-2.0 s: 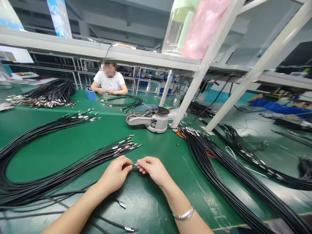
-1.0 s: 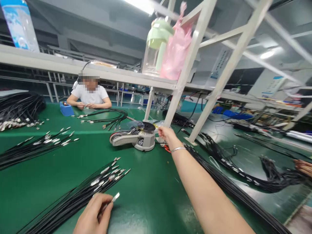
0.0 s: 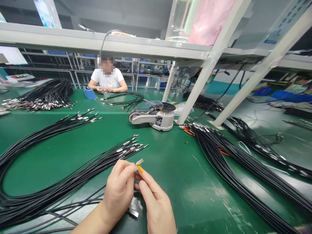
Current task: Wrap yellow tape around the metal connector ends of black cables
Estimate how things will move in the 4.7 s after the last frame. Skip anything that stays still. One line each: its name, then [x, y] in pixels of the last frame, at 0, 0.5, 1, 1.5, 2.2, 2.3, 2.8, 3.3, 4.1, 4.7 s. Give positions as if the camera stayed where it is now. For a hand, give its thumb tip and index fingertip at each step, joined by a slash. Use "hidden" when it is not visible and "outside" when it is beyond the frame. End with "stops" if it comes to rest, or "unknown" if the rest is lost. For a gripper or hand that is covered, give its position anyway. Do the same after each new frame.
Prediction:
black cable with metal connector: [138, 162] [139, 162] [139, 160] [139, 160] [141, 165] [141, 166] [142, 166] [142, 166] [142, 167] [140, 179]
piece of yellow tape: [140, 170] [141, 168] [140, 167] [139, 162] [140, 167] [140, 167] [141, 167] [141, 167] [141, 168] [140, 179]
left hand: [132, 170]/[141, 170] [132, 170]/[141, 166] [133, 168]/[140, 161] [134, 166]/[138, 163] [136, 167]/[138, 172] [137, 167]/[137, 173] [141, 168]/[138, 173] [140, 168]/[137, 173] [141, 169]/[138, 179] [142, 179]/[138, 188]
right hand: [140, 179]/[136, 169] [140, 178]/[136, 168] [140, 177]/[136, 166] [151, 172]/[144, 169] [143, 169]/[142, 175] [142, 170]/[142, 175] [143, 170]/[143, 177] [143, 171]/[142, 178] [142, 171]/[141, 177] [140, 178]/[142, 178]

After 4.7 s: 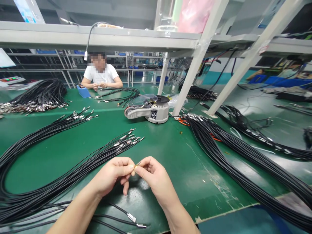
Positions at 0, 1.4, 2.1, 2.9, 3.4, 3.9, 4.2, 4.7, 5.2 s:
black cable with metal connector: [135, 167] [140, 188] [149, 202] [152, 202] [154, 199] stops
piece of yellow tape: [135, 167] [148, 184] [154, 197] [154, 198] [155, 197] stops
left hand: [137, 166]/[134, 175] [136, 181]/[138, 180] [145, 199]/[142, 208] [150, 199]/[149, 207] [151, 200]/[156, 194] [150, 199]/[153, 189] [150, 197]/[153, 192] [150, 200]/[153, 198] [149, 200]/[153, 199]
right hand: [135, 166]/[137, 166] [152, 182]/[153, 189] [159, 193]/[161, 201] [158, 195]/[159, 200] [159, 194]/[160, 201] [156, 191]/[157, 198] [156, 191]/[156, 198] [156, 194]/[156, 199] [156, 197]/[155, 203]

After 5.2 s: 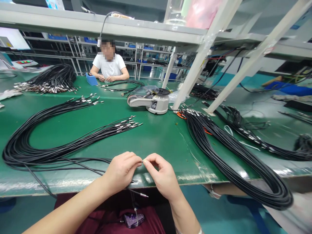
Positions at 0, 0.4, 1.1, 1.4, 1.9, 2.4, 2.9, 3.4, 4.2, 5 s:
black cable with metal connector: [143, 161] [138, 161] [140, 162] [140, 162] [141, 162] [142, 164] [144, 166] [126, 169] [126, 169] hidden
piece of yellow tape: [143, 161] [141, 160] [142, 161] [141, 161] [142, 162] [142, 165] [144, 167] hidden hidden hidden
black cable with metal connector: hidden hidden hidden hidden hidden hidden hidden hidden [133, 133] [146, 127]
left hand: [140, 162]/[143, 164] [133, 162]/[136, 163] [139, 163]/[138, 170] [140, 164]/[138, 171] [139, 162]/[139, 168] [140, 163]/[141, 169] [143, 165]/[145, 172] [114, 137]/[117, 139] [125, 135]/[125, 138] [143, 129]/[145, 132]
right hand: [145, 161]/[144, 165] [145, 159]/[144, 163] [144, 159]/[144, 164] [144, 158]/[144, 163] [146, 160]/[145, 164] [146, 163]/[145, 168] [145, 162]/[144, 168] [158, 155]/[157, 159] [146, 125]/[145, 126] [148, 124]/[148, 125]

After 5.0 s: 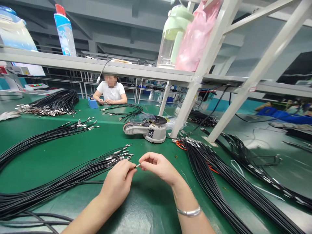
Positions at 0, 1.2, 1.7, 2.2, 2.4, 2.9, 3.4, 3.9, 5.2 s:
black cable with metal connector: [137, 166] hidden hidden [143, 176] [141, 178] [141, 178] [141, 178] [141, 178] [141, 175]
piece of yellow tape: hidden hidden hidden [168, 146] [148, 185] [142, 185] [141, 185] stops
right hand: [139, 164]/[140, 163] [154, 143]/[155, 146] [170, 118]/[170, 120] [169, 144]/[166, 145] [153, 196]/[150, 186] [144, 206]/[144, 188] [145, 206]/[145, 190] [144, 205]/[144, 188] [145, 200]/[142, 184]

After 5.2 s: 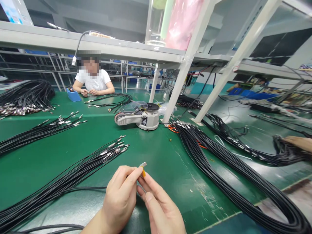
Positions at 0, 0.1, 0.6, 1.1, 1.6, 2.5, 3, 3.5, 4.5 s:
black cable with metal connector: [142, 165] [142, 164] [140, 163] [140, 167] [141, 170] [142, 175] [148, 199] [150, 183] [147, 198]
piece of yellow tape: [143, 173] [143, 172] [141, 166] [140, 171] [140, 171] [141, 177] [147, 200] [153, 183] [155, 198]
left hand: [133, 177]/[145, 169] [134, 175]/[143, 165] [136, 171]/[140, 167] [137, 171]/[139, 178] [139, 170]/[137, 184] [140, 178]/[135, 192] [147, 198]/[142, 211] [150, 187]/[154, 184] [142, 197]/[146, 185]
right hand: [151, 189]/[145, 174] [149, 188]/[144, 173] [145, 170]/[142, 169] [142, 173]/[141, 178] [143, 173]/[141, 180] [143, 178]/[144, 183] [149, 194]/[147, 193] [156, 177]/[157, 186] [160, 194]/[159, 200]

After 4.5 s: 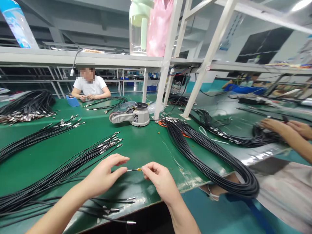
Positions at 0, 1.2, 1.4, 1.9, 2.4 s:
black cable with metal connector: [133, 170] [139, 183] stops
piece of yellow tape: [139, 170] [141, 182] stops
left hand: [128, 169]/[132, 162] [140, 182]/[136, 192] [140, 183]/[136, 193] [139, 183]/[137, 192] [139, 182]/[139, 192]
right hand: [142, 166]/[142, 172] [143, 179]/[145, 187] [144, 179]/[145, 188] [144, 180]/[146, 189] [143, 179]/[142, 187]

